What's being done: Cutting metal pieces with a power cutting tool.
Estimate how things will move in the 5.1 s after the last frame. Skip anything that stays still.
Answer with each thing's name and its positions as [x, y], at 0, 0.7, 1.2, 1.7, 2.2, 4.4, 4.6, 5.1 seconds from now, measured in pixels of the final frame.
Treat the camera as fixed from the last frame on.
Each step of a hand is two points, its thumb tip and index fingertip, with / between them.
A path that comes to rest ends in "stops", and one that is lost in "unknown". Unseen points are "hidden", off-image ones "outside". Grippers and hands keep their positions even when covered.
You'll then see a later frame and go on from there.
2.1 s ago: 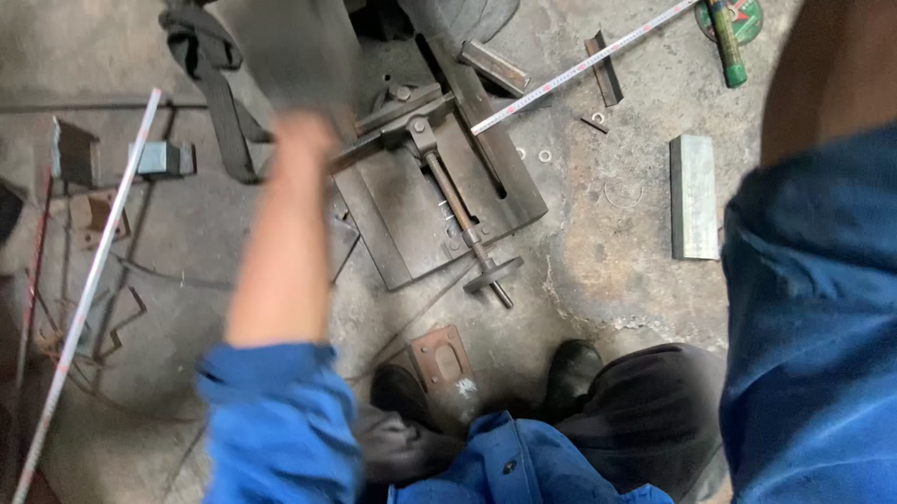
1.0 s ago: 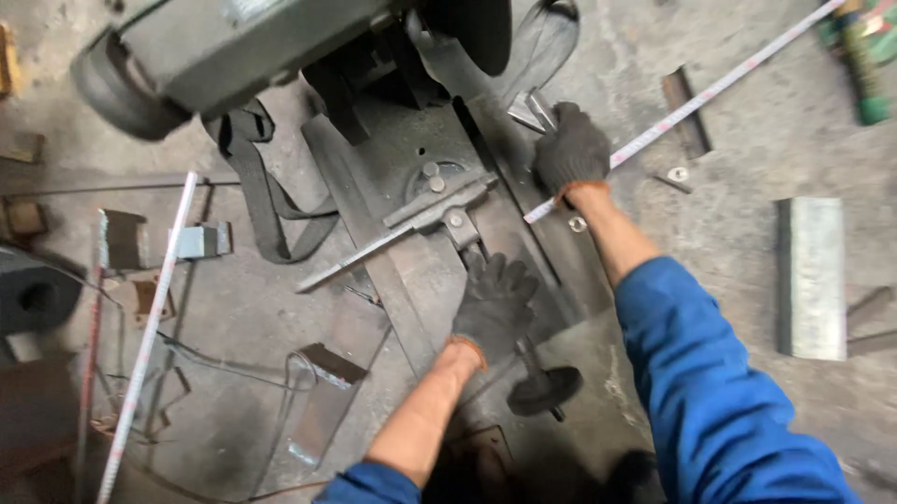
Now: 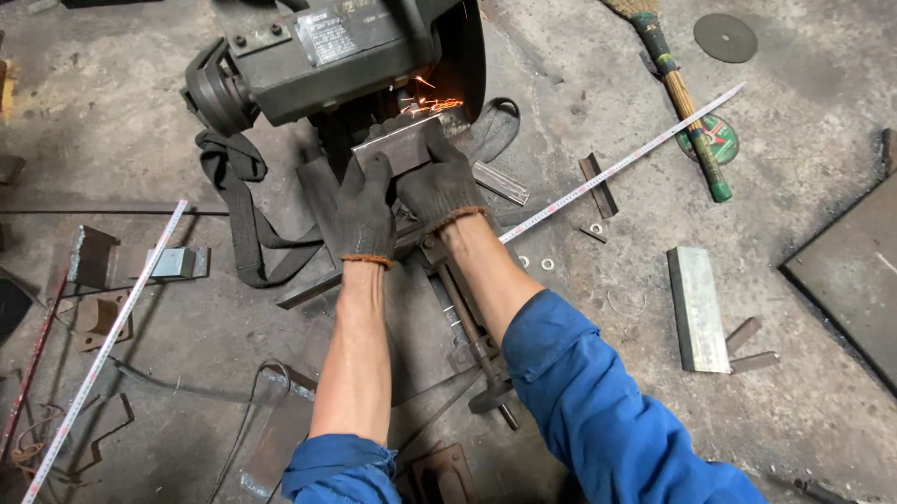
flat steel bar piece with angled end: [398, 146] [433, 164] [494, 235] [528, 246] [538, 236] [530, 207] [541, 198] [545, 150]
left hand: [377, 156]/[361, 152] [398, 191]/[398, 174] [464, 269]/[456, 262] [500, 278]/[477, 265] [488, 267]/[479, 268] [284, 30]/[248, 13] [343, 38]/[299, 18] [520, 174]/[501, 153]
right hand: [435, 116]/[405, 113] [460, 153]/[433, 145] [477, 256]/[473, 234] [521, 289]/[507, 254] [554, 231]/[527, 207] [514, 248]/[523, 259] [519, 220]/[511, 241] [514, 137]/[501, 162]

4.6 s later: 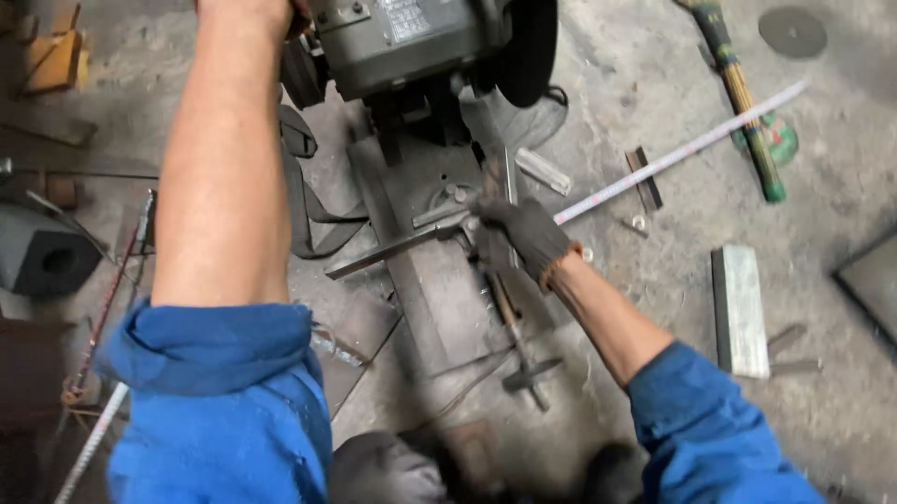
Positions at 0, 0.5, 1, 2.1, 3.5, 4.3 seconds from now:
flat steel bar piece with angled end: [505, 179] [510, 135] [502, 127] [499, 125] [507, 136] [504, 138]
left hand: [324, 27]/[288, 9] [479, 153]/[470, 137] [479, 146]/[476, 178] [490, 171]/[473, 184] [509, 178]/[474, 158] [510, 181]/[479, 159]
right hand: [482, 198]/[478, 219] [482, 121]/[474, 146] [482, 124]/[476, 143] [492, 114]/[476, 120] [525, 116]/[492, 129] [522, 117]/[488, 130]

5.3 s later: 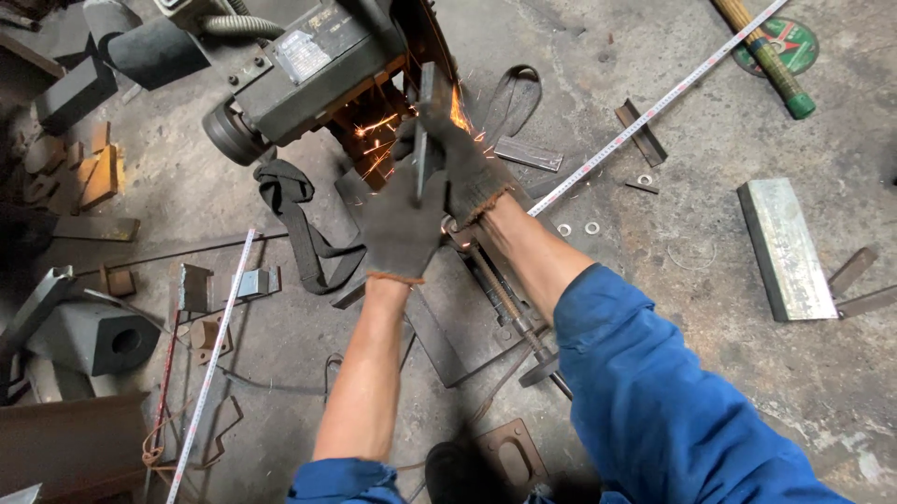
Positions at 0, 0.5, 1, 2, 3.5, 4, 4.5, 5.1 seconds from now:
flat steel bar piece with angled end: [423, 130] [415, 122] [403, 130] [400, 128] stops
left hand: [438, 176]/[425, 173] [419, 182]/[423, 176] [402, 168]/[388, 151] [404, 166]/[386, 149] [404, 161]/[385, 142] [404, 160]/[384, 142] stops
right hand: [430, 102]/[412, 122] [391, 135]/[403, 131] [383, 124]/[392, 146] [399, 127]/[390, 136] [394, 123]/[387, 131] [389, 121]/[388, 134] stops

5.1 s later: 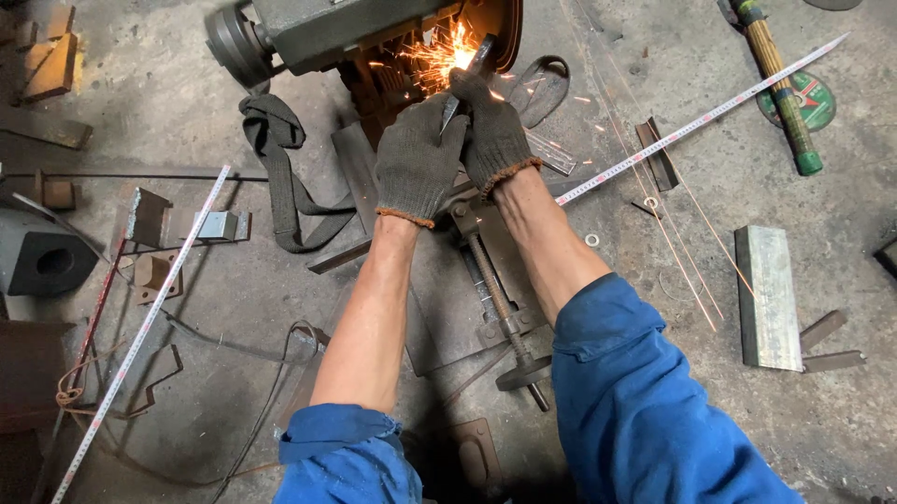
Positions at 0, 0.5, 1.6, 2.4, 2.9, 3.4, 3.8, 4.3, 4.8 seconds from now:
left hand: [463, 119]/[448, 95] [466, 118]/[451, 92] [465, 116]/[450, 85] [433, 148]/[435, 117] [458, 126]/[440, 113] [472, 113]/[461, 103] [470, 115]/[462, 106] [473, 114]/[465, 104] [475, 116]/[457, 102]
right hand: [458, 74]/[449, 93] [460, 72]/[450, 93] [465, 68]/[454, 90] [417, 131]/[463, 93] [456, 92]/[458, 79] [470, 82]/[457, 82] stops

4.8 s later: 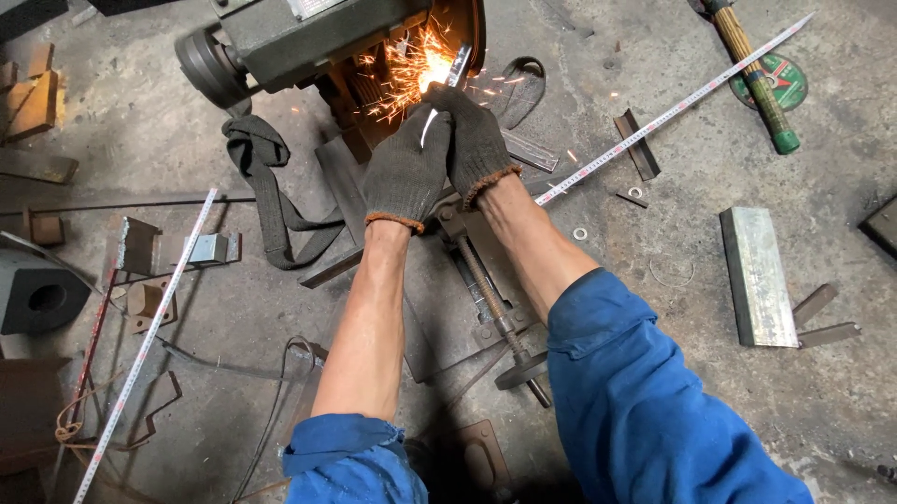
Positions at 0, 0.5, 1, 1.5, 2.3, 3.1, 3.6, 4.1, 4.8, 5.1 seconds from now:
left hand: [444, 121]/[427, 110] [443, 118]/[428, 109] [446, 115]/[428, 105] [444, 115]/[425, 106] [444, 115]/[431, 109] [450, 117]/[430, 104] [449, 112]/[429, 103] [451, 115]/[430, 103] [430, 149]/[420, 90] [432, 158]/[415, 93]
right hand: [442, 88]/[427, 89] [441, 88]/[425, 88] [443, 88]/[427, 86] [441, 86]/[427, 87] [442, 84]/[429, 83] [445, 84]/[432, 84] [445, 84]/[433, 83] [448, 81]/[436, 79] [409, 129]/[431, 63] [402, 144]/[418, 59]

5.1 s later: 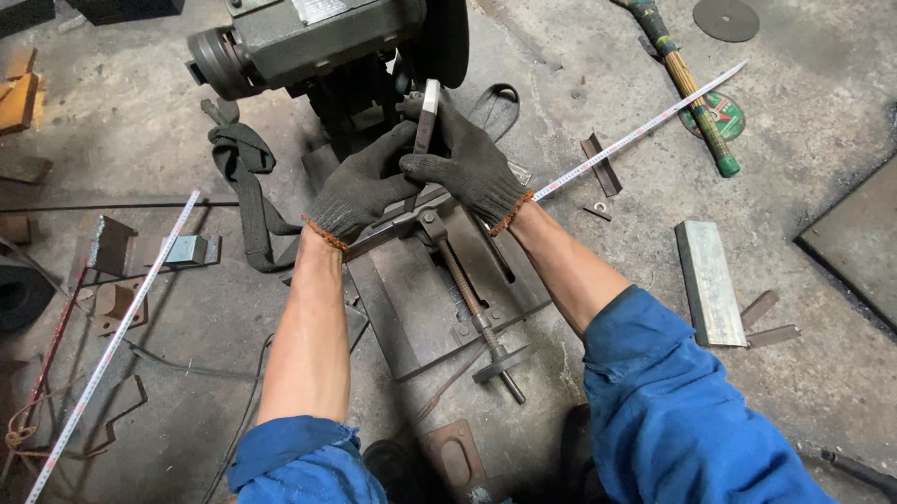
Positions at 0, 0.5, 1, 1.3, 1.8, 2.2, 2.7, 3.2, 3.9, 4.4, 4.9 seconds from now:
flat steel bar piece with angled end: [425, 129] [433, 131] [439, 133] [439, 132] [436, 132] [437, 132] [438, 130] [440, 129] [424, 139] [424, 168] [427, 140]
left hand: [424, 183]/[410, 125] [426, 151]/[414, 136] [427, 149]/[428, 142] [427, 152]/[427, 144] [428, 151]/[427, 144] [430, 148]/[430, 141] [429, 149]/[427, 142] [426, 152]/[426, 138] [416, 191]/[412, 129] [426, 169]/[420, 167] [403, 130]/[415, 143]
right hand: [398, 168]/[415, 96] [415, 120]/[410, 127] [427, 120]/[417, 132] [429, 122]/[419, 127] [427, 120]/[418, 126] [426, 120]/[418, 129] [426, 121]/[420, 123] [425, 118]/[416, 123] [395, 181]/[413, 108] [430, 144]/[436, 152] [437, 171]/[436, 128]

